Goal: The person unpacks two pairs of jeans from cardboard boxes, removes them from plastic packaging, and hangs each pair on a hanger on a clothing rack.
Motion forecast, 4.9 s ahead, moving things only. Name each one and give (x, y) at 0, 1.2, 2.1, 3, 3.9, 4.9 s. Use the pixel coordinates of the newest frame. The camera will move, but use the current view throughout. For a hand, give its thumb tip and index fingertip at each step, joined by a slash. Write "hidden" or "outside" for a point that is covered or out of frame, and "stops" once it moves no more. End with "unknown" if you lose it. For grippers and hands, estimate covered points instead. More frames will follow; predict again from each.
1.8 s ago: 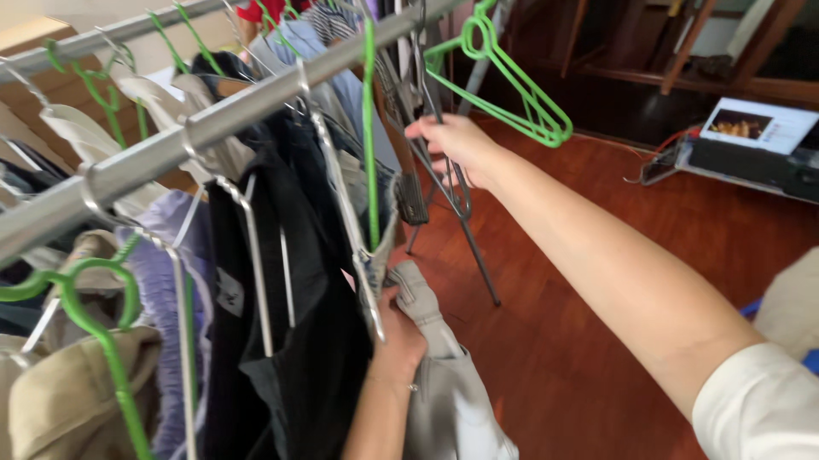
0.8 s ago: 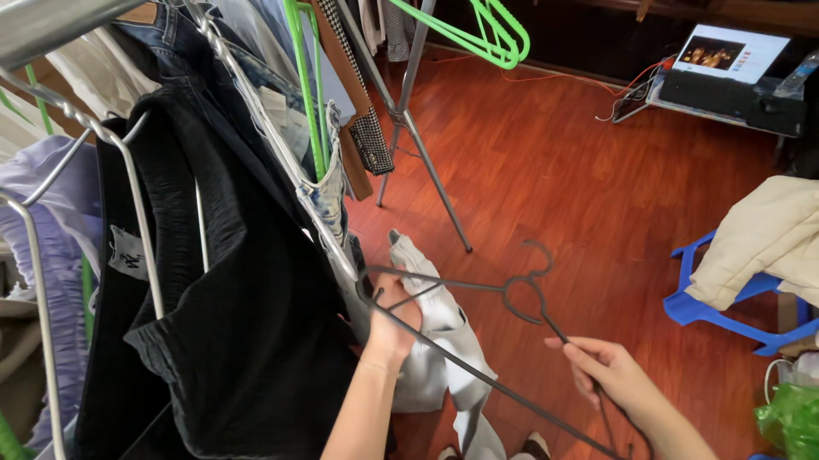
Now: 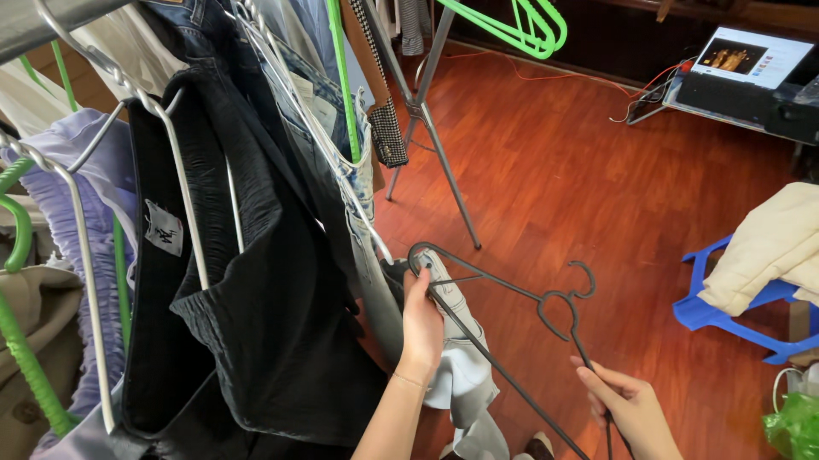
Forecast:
light gray jeans: (461, 364) (428, 379) (408, 375) (426, 362) (461, 366) (459, 368)
dark gray hanger: (537, 351) (552, 287) (541, 285) (522, 268) (473, 269) (469, 269)
left hand: (422, 272)/(425, 277) (390, 279)/(415, 295) (348, 288)/(380, 299) (325, 276)/(354, 287) (292, 276)/(320, 287) (293, 279)/(320, 292)
right hand: (580, 373)/(567, 362) (668, 284)/(648, 278) (467, 345)/(477, 325) (560, 316)/(558, 313) (676, 315)/(638, 339) (648, 354)/(625, 310)

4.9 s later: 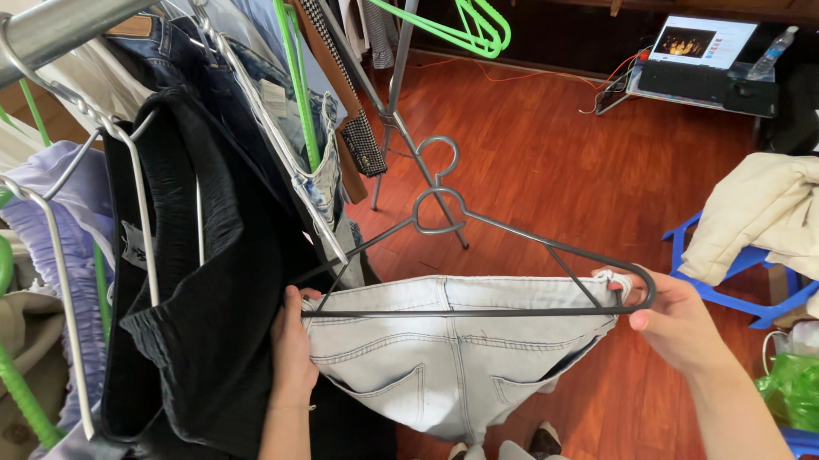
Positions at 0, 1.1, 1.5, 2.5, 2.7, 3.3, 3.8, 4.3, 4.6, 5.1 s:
light gray jeans: (454, 358) (469, 351) (473, 338) (496, 320) (520, 328) (515, 322) (451, 265) (427, 204) (420, 198) (457, 214)
dark gray hanger: (454, 262) (461, 249) (469, 236) (515, 236) (565, 243) (543, 241) (443, 164) (435, 125) (436, 126) (450, 165)
green plastic hanger: (297, 83) (297, 83) (297, 83) (297, 83) (297, 83) (297, 83) (297, 83) (303, 38) (350, 51) outside
left hand: (285, 290)/(314, 301) (295, 291)/(322, 296) (306, 290)/(332, 295) (339, 289)/(374, 290) (376, 274)/(410, 278) (375, 262)/(335, 267) (335, 154)/(351, 153) (303, 85)/(304, 84) (349, 15)/(355, 30) outside/(425, 3)
right hand: (629, 322)/(606, 285) (633, 288)/(623, 260) (647, 254)/(626, 243) (636, 256)/(607, 214) (658, 267)/(632, 265) (612, 266)/(637, 290) (486, 183)/(487, 201) (455, 152)/(460, 163) (452, 165)/(460, 175) (454, 189)/(462, 199)

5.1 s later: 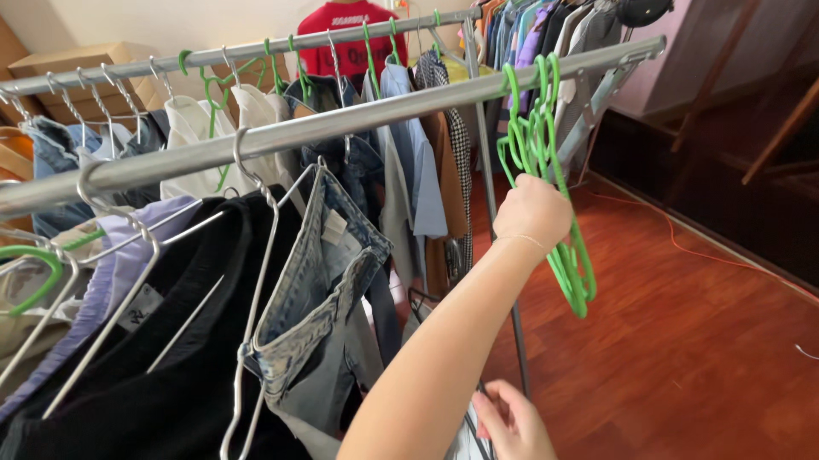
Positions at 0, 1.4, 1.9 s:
light gray jeans: (463, 428) (420, 350) (352, 452)
dark gray hanger: (471, 377) (411, 233) (342, 275)
green plastic hanger: (544, 204) (512, 218) (512, 218)
left hand: (543, 201)/(532, 200) (256, 301)/(272, 296) outside
right hand: (474, 399)/(477, 415) (428, 274)/(426, 276) (355, 407)/(354, 403)

